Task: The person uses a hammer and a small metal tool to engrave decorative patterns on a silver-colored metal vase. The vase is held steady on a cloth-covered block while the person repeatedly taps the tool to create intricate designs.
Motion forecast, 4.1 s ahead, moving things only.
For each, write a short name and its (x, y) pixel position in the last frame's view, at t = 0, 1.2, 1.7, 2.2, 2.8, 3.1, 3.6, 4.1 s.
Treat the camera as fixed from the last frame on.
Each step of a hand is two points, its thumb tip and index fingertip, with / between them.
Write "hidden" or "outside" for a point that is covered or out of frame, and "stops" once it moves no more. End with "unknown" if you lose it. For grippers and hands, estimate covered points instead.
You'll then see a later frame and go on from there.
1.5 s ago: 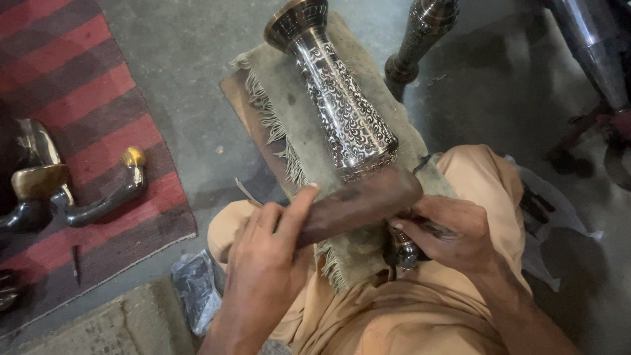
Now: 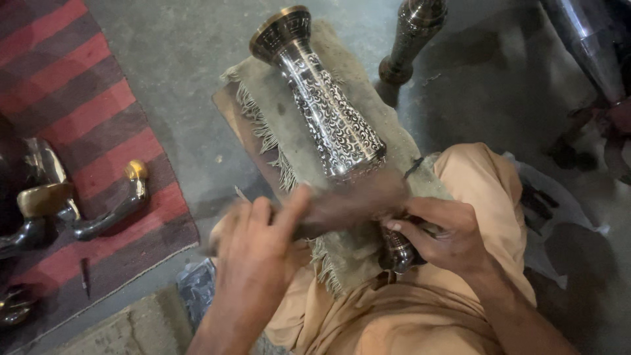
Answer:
dark wooden mallet: (317, 214) (308, 217) (314, 212) (313, 212) (309, 207) (316, 195) (303, 201) (297, 204)
small metal engraving chisel: (419, 223) (415, 227) (410, 222) (409, 226) (408, 225) (399, 221) stops
engraved silver and black vase: (340, 133) (323, 140) (321, 140) stops
left hand: (287, 237)/(302, 186) (275, 236)/(310, 177) (285, 249)/(298, 184) (286, 237)/(306, 176) (278, 231)/(302, 177) (277, 228)/(302, 173) (279, 219)/(304, 168) (261, 217)/(295, 176)
right hand: (393, 224)/(393, 207) (390, 232)/(392, 213) (388, 229)/(388, 215) (384, 230)/(382, 213) (383, 229)/(379, 213) (381, 228)/(377, 216) (380, 230)/(375, 221) (382, 228)/(377, 221)

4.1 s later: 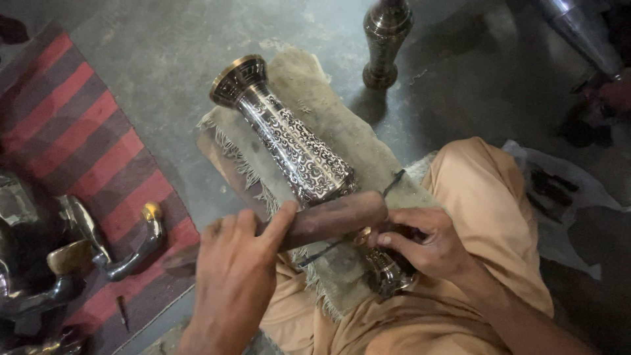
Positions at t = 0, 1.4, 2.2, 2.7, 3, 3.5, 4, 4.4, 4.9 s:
dark wooden mallet: (291, 230) (308, 262) (313, 236) (306, 237) (305, 229) (297, 237) (295, 231) (295, 230) (302, 220)
small metal engraving chisel: (396, 230) (407, 229) (412, 232) (407, 230) (401, 230) (409, 231) (408, 227) (410, 227) (405, 231)
engraved silver and black vase: (306, 162) (326, 151) (328, 147) (324, 149) (323, 149) (324, 152) (325, 153) (324, 154) (321, 157)
left hand: (259, 247)/(284, 204) (307, 302)/(290, 257) (294, 267)/(293, 207) (296, 281)/(285, 217) (293, 270)/(284, 212) (277, 262)/(285, 209) (285, 255)/(288, 202) (279, 257)/(287, 204) (270, 245)/(283, 194)
right hand: (383, 240)/(377, 233) (391, 241)/(383, 217) (391, 235)/(389, 216) (386, 236)/(385, 214) (384, 239)/(384, 221) (383, 236)/(385, 220) (383, 230)/(386, 214) (384, 232)/(385, 215) (384, 239)/(384, 223)

